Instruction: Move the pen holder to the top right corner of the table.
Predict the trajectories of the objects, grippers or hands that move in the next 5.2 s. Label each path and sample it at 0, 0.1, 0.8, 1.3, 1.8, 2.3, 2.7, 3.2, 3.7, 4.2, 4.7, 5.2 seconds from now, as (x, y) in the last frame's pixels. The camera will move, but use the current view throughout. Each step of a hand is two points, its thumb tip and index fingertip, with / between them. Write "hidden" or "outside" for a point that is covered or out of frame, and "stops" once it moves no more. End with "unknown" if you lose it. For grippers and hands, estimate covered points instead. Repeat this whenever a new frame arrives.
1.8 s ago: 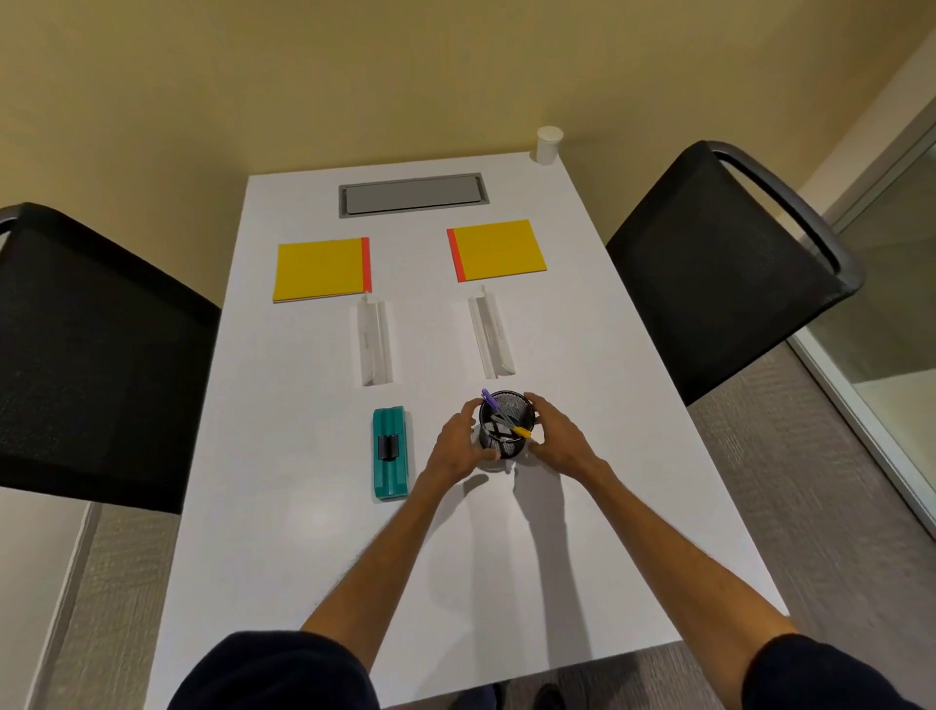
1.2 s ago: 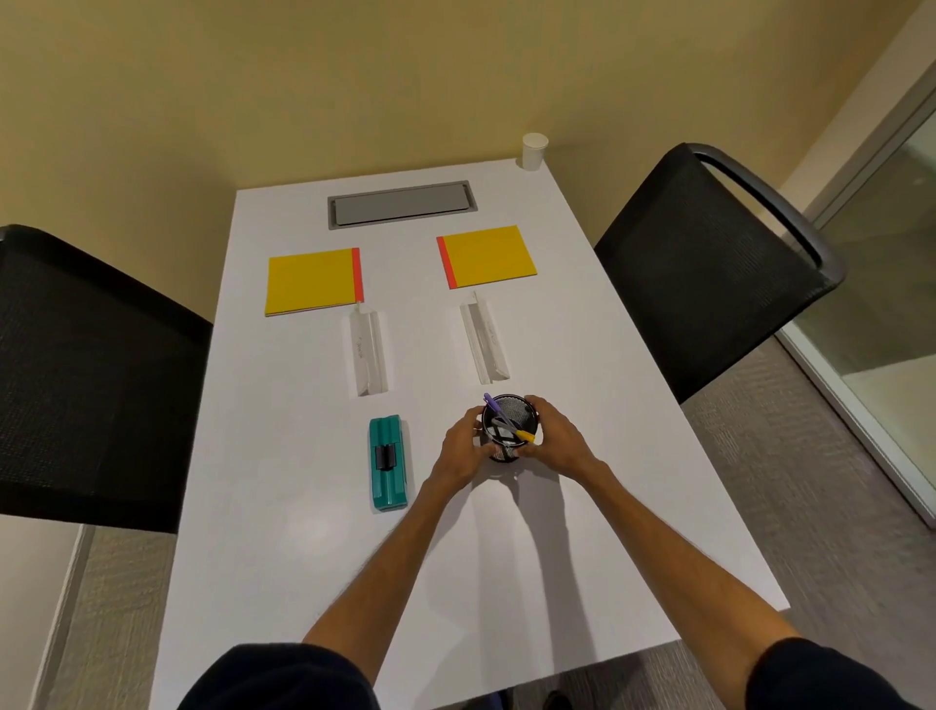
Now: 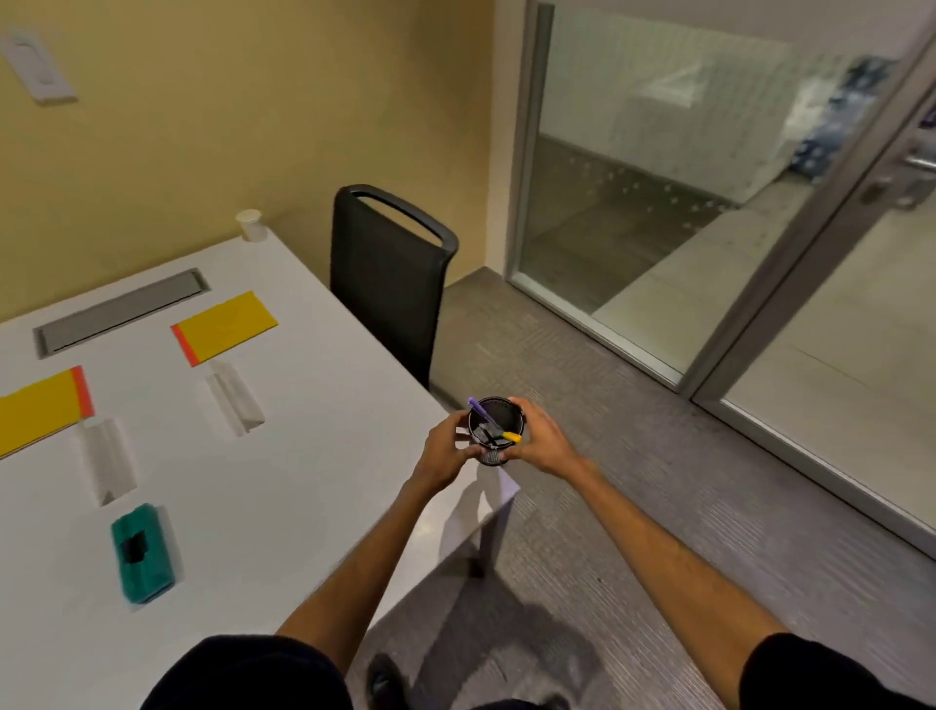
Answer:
black mesh pen holder with pens: (496, 429) (529, 433) (630, 384) (621, 309) (578, 257) (539, 211) (483, 196) (418, 174) (362, 165) (317, 170) (251, 183) (224, 192)
left hand: (484, 453)/(475, 417) (514, 457)/(506, 421) (617, 404)/(604, 376) (610, 327)/(598, 307) (572, 272)/(558, 258) (537, 226)/(520, 216) (483, 208)/(469, 202) (420, 186)/(404, 182) (367, 174)/(349, 175) (324, 183)/(305, 184) (262, 194)/(234, 198) (234, 204)/(210, 207)
right hand: (500, 458)/(510, 403) (530, 462)/(541, 406) (627, 408)/(637, 366) (620, 328)/(626, 297) (580, 274)/(577, 248) (544, 228)/(534, 206) (491, 211)/(478, 194) (428, 187)/(413, 173) (374, 175)/(350, 165) (331, 177)/(301, 174) (264, 187)/(231, 185) (239, 197)/(201, 194)

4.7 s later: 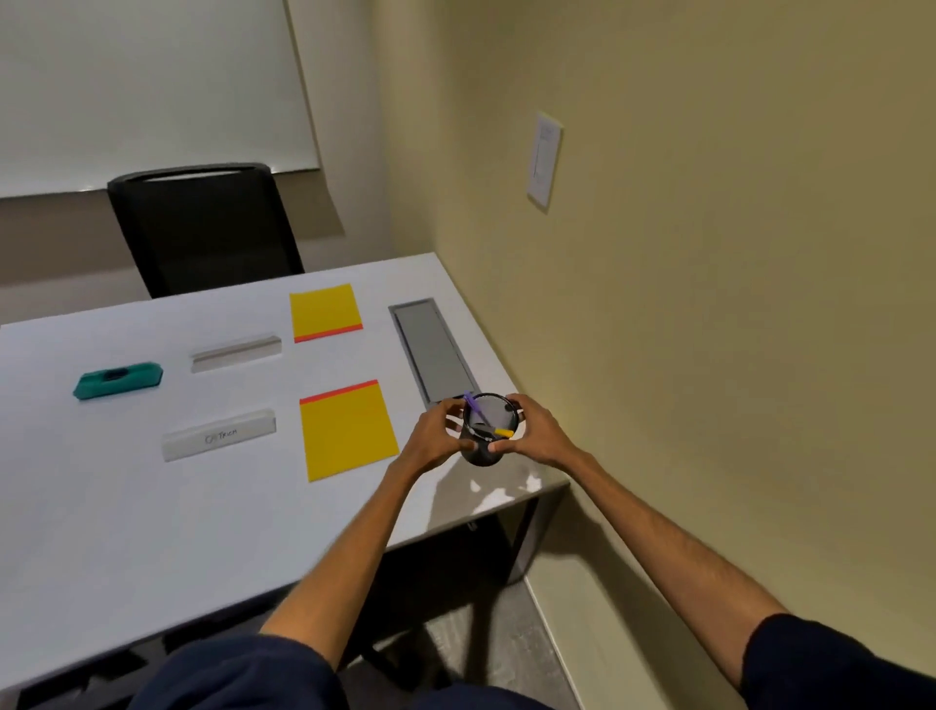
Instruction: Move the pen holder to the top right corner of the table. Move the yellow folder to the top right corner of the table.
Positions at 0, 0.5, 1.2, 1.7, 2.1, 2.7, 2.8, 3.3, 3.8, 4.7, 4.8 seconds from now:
black mesh pen holder with pens: (488, 427) (472, 395) (489, 372) (496, 380) (489, 359) (477, 339) stops
left hand: (477, 448)/(466, 409) (455, 409)/(447, 381) (466, 378)/(467, 356) (479, 387)/(484, 368) (469, 365)/(480, 349) (462, 339)/(468, 322) (461, 343)/(466, 324) (458, 355)/(455, 335) (408, 382)/(408, 370) (341, 440)/(308, 450) (340, 441)/(309, 449)
right hand: (489, 450)/(505, 403) (469, 415)/(479, 369) (482, 388)/(493, 352) (497, 395)/(506, 362) (493, 368)/(505, 336) (480, 348)/(493, 316) (481, 349)/(496, 317) (479, 353)/(496, 325) (447, 371)/(450, 361) (386, 433)/(397, 424) (386, 438)/(396, 428)

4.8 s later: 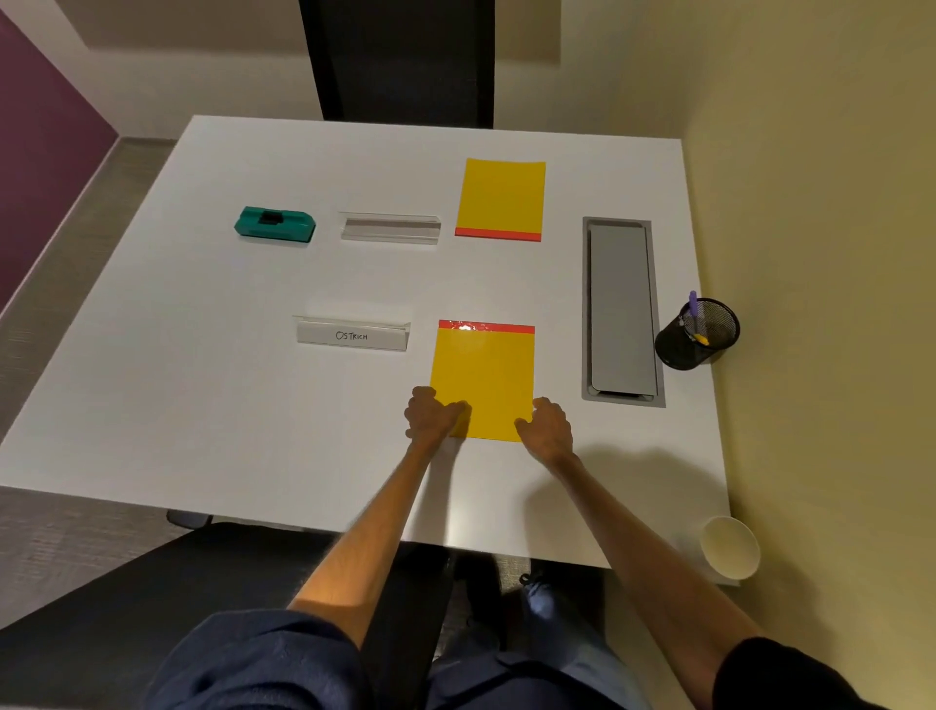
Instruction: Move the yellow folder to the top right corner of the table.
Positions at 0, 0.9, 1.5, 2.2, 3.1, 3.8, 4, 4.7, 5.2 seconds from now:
yellow folder with red spine: (483, 379) (523, 363) (534, 402) (620, 432) (640, 437) (659, 432) (660, 433) (668, 442) (668, 442)
left hand: (467, 407)/(432, 395) (481, 383)/(474, 375) (492, 398)/(480, 387) (558, 417)/(565, 374) (626, 470)/(594, 404) (630, 459)/(619, 402) (626, 444)/(619, 399) (582, 409)/(581, 376) (471, 397)/(465, 361)
right hand: (521, 423)/(536, 408) (563, 370)/(592, 342) (570, 382)/(598, 362) (664, 432)/(694, 409) (625, 460)/(669, 412) (647, 450)/(693, 412) (656, 442)/(689, 415) (639, 407)/(659, 386) (558, 369)/(568, 349)

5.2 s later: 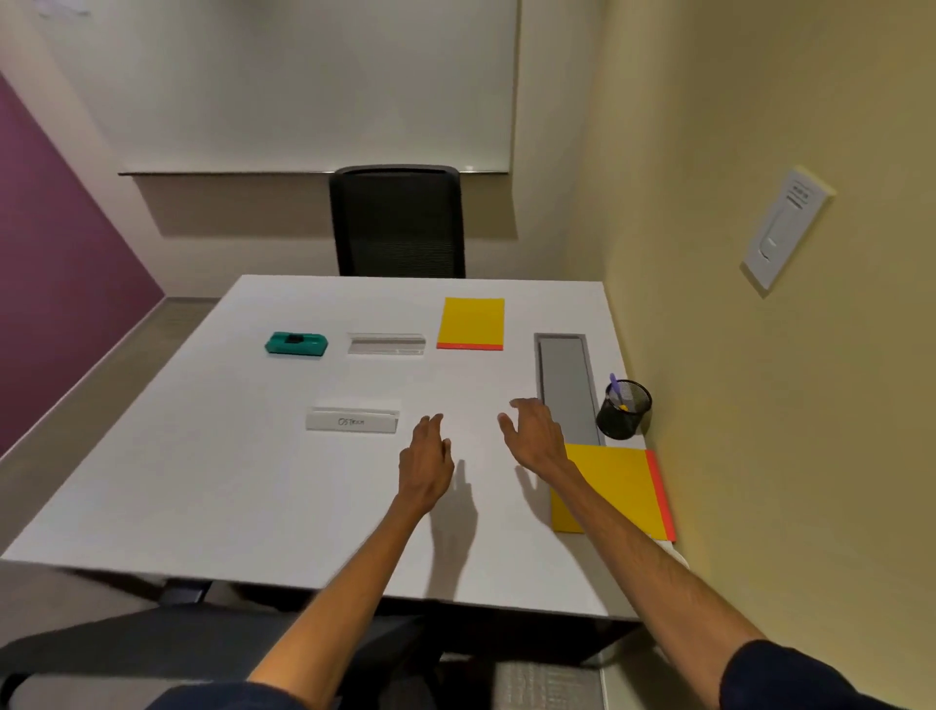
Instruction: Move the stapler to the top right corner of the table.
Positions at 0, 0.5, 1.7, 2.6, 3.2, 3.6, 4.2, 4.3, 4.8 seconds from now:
left hand: (442, 441)/(438, 416) (278, 499)/(266, 473) outside outside outside outside (31, 296)/(42, 297) (54, 286)/(66, 288) (156, 236)/(168, 239)
right hand: (504, 415)/(513, 404) (359, 463)/(367, 448) outside outside outside outside (73, 285)/(96, 291) (96, 277)/(117, 285) (190, 249)/(207, 257)

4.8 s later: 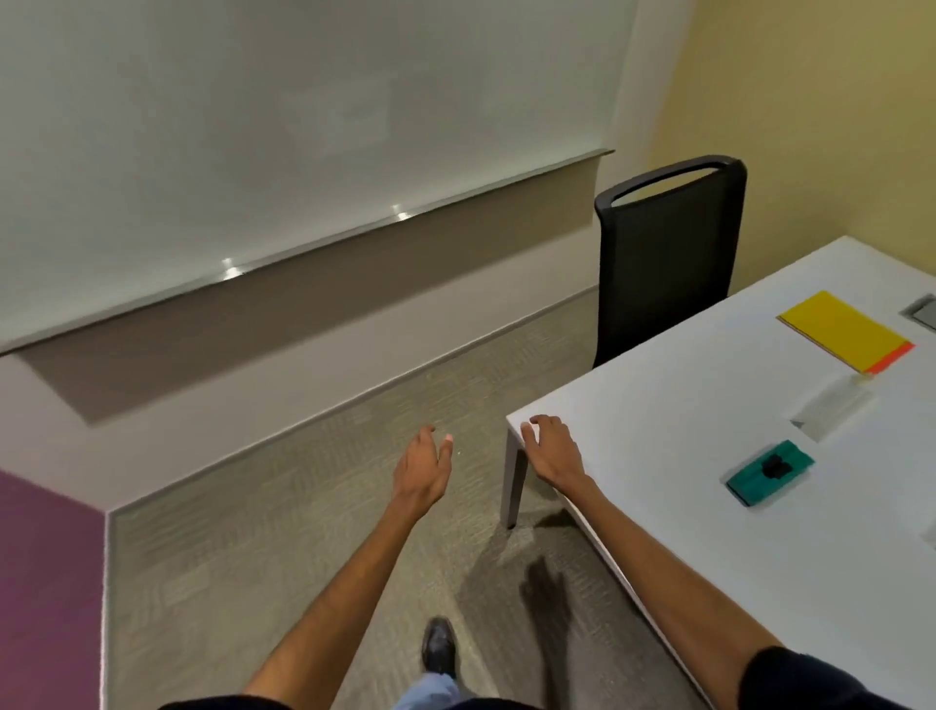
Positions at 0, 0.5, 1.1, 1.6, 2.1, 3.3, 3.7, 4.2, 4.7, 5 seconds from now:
teal stapler: (769, 473) (769, 473) (769, 473) (769, 473) (767, 471) (724, 422) (644, 380) (547, 328) (503, 268) (510, 242)
left hand: (448, 437)/(433, 429) (498, 361)/(487, 346) (641, 362)/(644, 335) (735, 399)/(754, 382) (777, 436)/(818, 443) (709, 397)/(737, 388) (625, 364)/(643, 348) (527, 319)/(544, 301) (486, 259)/(497, 242) (495, 233)/(503, 218)
right hand: (526, 425)/(533, 422) (572, 378)/(581, 381) (694, 395)/(713, 401) (753, 455)/(781, 472) (745, 457)/(792, 494) (716, 431)/(755, 428) (646, 395)/(674, 376) (547, 332)/(566, 315) (503, 273)/(517, 258) (513, 246)/(522, 230)

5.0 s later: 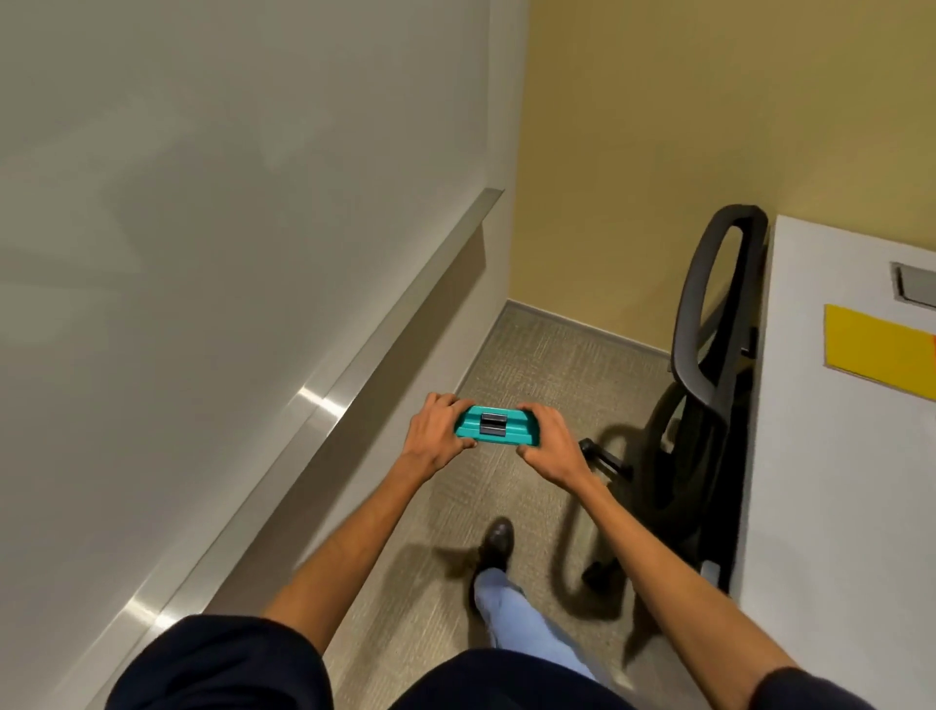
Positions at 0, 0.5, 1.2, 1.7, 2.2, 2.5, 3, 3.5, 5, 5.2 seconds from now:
teal stapler: (496, 426) (512, 296) (608, 214) (689, 204) (791, 195) (842, 199) (924, 218) outside outside outside
left hand: (484, 440)/(474, 402) (498, 296)/(495, 269) (593, 203)/(600, 185) (674, 193)/(683, 180) (774, 182)/(783, 170) (828, 184)/(820, 175) (908, 210)/(901, 196) outside/(928, 233) (927, 252)/outside (929, 267)/outside
right hand: (523, 449)/(518, 413) (527, 307)/(529, 281) (613, 213)/(629, 200) (695, 190)/(711, 191) (801, 188)/(828, 184) (850, 198)/(882, 198) outside outside outside outside

